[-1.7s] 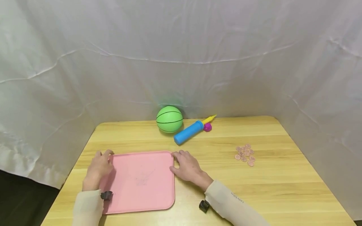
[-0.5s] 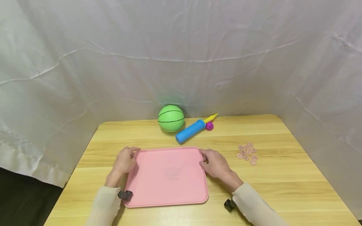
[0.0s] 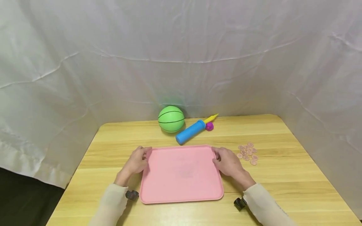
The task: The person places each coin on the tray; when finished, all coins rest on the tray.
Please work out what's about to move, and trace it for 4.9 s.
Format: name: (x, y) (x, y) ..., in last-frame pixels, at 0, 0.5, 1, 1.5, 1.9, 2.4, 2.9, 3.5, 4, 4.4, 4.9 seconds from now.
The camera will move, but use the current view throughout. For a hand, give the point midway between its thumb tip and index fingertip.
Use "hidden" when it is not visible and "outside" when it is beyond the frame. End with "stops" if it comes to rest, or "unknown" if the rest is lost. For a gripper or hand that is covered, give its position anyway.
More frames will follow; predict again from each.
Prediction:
pink plastic tray: (182, 173) (190, 170) (196, 170) stops
left hand: (150, 154) (158, 151) (162, 152) stops
right hand: (214, 153) (221, 151) (227, 150) (235, 148) (246, 146) (251, 144) (250, 146) (251, 145) (251, 143) (252, 146) (253, 143)

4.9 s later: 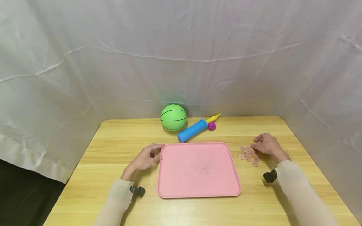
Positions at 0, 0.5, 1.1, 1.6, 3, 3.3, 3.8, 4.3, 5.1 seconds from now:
small pink coin: (253, 147) (253, 143) (228, 146) (206, 153) (181, 158) stops
right hand: (255, 144) (253, 144) (228, 146) (206, 154) (183, 155) (182, 152) (200, 146) (225, 141) (242, 147)

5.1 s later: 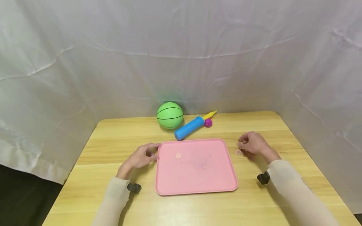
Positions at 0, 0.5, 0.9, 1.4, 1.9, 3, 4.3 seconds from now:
small pink coin: (239, 144) (237, 145) (235, 144) (234, 147) (221, 144) (187, 155) (186, 156)
right hand: (239, 143) (239, 146) (237, 144) (236, 146) (222, 147) (188, 154) (191, 155)

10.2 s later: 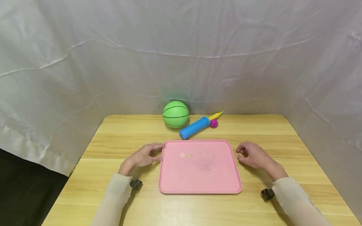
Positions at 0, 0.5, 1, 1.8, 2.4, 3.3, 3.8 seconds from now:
small pink coin: (239, 156) (239, 156) (238, 155) (234, 154) (209, 154) (196, 154) (197, 155)
right hand: (238, 155) (240, 157) (238, 155) (235, 152) (210, 151) (198, 150) (204, 149)

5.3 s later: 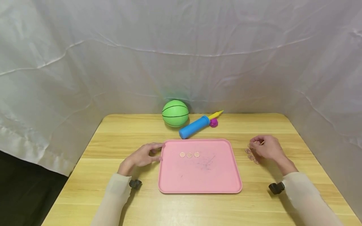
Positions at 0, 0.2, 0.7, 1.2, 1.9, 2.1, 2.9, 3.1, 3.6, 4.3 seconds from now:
small pink coin: (250, 146) (250, 146) (250, 147) (250, 147) (244, 142) (239, 141) (217, 148) (212, 151) (205, 155) (204, 154)
right hand: (251, 143) (251, 144) (251, 146) (252, 147) (245, 142) (239, 141) (218, 148) (212, 150) (206, 153) (205, 151)

